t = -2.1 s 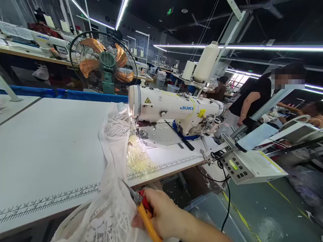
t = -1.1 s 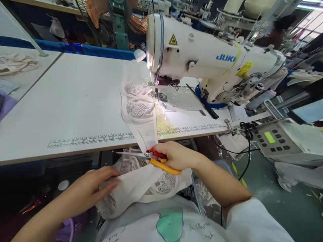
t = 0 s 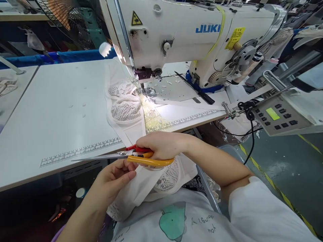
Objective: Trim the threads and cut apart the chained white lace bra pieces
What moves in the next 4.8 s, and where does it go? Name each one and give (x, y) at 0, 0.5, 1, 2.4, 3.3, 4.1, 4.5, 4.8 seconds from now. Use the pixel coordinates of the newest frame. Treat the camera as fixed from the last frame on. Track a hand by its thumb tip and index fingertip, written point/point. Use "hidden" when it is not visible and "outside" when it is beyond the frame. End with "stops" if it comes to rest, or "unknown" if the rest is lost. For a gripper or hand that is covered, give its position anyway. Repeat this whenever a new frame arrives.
scissors with red and orange handles: (130, 155) (129, 157) (144, 144) (168, 168) (172, 165) (169, 173) (177, 159) (170, 157)
white lace bra piece: (146, 182) (148, 181) (146, 181) (144, 189) (149, 186) (139, 190) (151, 186) (155, 185)
left hand: (136, 172)/(132, 174) (139, 173)/(135, 173) (139, 167)/(140, 170) (141, 178)/(141, 170) (138, 179)/(141, 187) (112, 181)/(125, 175) (142, 168)/(145, 148) (149, 164)/(151, 143)
right hand: (143, 164)/(149, 155) (144, 165)/(149, 155) (143, 162)/(151, 149) (156, 178)/(160, 165) (169, 170)/(162, 164) (168, 182)/(171, 177) (166, 168)/(169, 162) (156, 163)/(161, 157)

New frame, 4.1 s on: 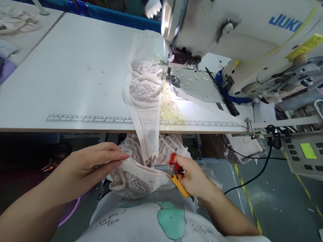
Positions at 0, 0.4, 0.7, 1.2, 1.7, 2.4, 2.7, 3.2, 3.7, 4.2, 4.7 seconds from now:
scissors with red and orange handles: (175, 172) (196, 163) (193, 159) (193, 159) (197, 111) (199, 115) (199, 115) (199, 115) (199, 115) (199, 115) (195, 114)
white lace bra piece: (140, 178) (153, 187) (159, 191) (157, 189) (150, 175) (143, 171) (139, 175) (132, 184) (126, 190) (131, 186) (105, 203)
left hand: (116, 160)/(131, 158) (154, 159)/(167, 140) (161, 157)/(173, 136) (161, 159)/(164, 166) (143, 149)/(143, 159) (126, 154)/(130, 159) (110, 164)/(123, 159) (103, 185)/(108, 187) (109, 174)/(110, 164) (118, 163)/(126, 160) (136, 150)/(136, 153)
right hand: (169, 180)/(175, 176) (177, 167)/(182, 162) (171, 159)/(178, 155) (172, 158)/(180, 155) (201, 120)/(204, 117) (156, 173)/(160, 174) (160, 174)/(161, 176) (162, 175)/(160, 182) (159, 177)/(157, 184) (156, 178)/(157, 179) (205, 125)/(205, 122)

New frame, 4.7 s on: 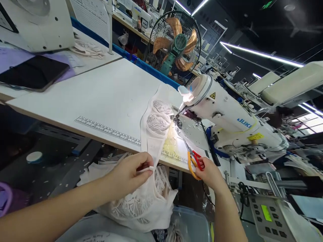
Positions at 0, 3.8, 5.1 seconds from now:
scissors with red and orange handles: (191, 155) (159, 169) (152, 162)
white lace bra piece: (139, 203) (94, 98) (94, 98)
white lace bra piece: (158, 120) hidden (135, 194)
right hand: (198, 167)/(198, 164) (161, 182)/(169, 177) (159, 173)/(167, 169)

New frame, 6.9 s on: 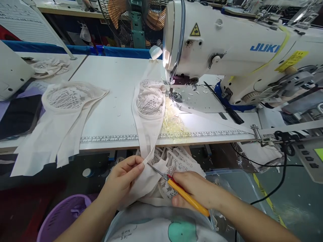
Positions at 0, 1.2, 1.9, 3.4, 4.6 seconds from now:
scissors with red and orange handles: (174, 184) (179, 187) (180, 185) (200, 166) (190, 177)
white lace bra piece: (144, 185) (163, 197) (162, 192) (178, 197) (161, 194)
left hand: (148, 164)/(145, 169) (163, 188)/(164, 185) (155, 185)/(159, 189) (176, 171)/(177, 145) (176, 167)/(162, 176)
right hand: (171, 204)/(183, 191) (168, 193)/(171, 185) (184, 184)/(182, 180) (180, 171)/(187, 165) (197, 204)/(193, 186)

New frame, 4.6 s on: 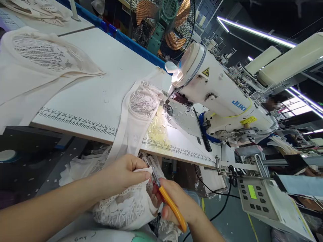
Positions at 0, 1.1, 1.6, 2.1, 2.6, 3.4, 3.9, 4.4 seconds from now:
scissors with red and orange handles: (161, 190) (162, 184) (154, 184) (156, 191) (149, 208) (165, 223) (189, 221) (185, 197)
white lace bra piece: (127, 204) (123, 203) (119, 201) (123, 188) (120, 189) (108, 218) (107, 223) (130, 212)
left hand: (152, 176)/(134, 182) (141, 175)/(137, 187) (136, 170)/(134, 176) (129, 157)/(126, 153) (119, 159)/(117, 158) (59, 193)/(70, 193) unknown
right hand: (164, 219)/(160, 201) (143, 193)/(153, 186) (136, 188)/(144, 185) (143, 193)/(151, 190) (152, 206)/(155, 212) (161, 217)/(162, 222) (176, 224)/(177, 219) (170, 193)/(171, 188)

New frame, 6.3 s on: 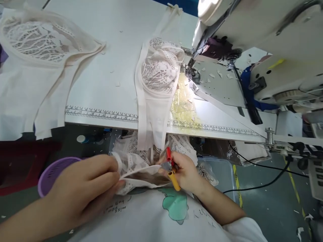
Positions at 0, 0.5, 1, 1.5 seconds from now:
scissors with red and orange handles: (171, 168) (158, 193) (185, 175) (190, 177)
white lace bra piece: (141, 178) (143, 176) (146, 185) (138, 184)
right hand: (160, 171)/(164, 168) (168, 183)/(166, 190) (171, 175)/(175, 176) (173, 176)/(179, 175)

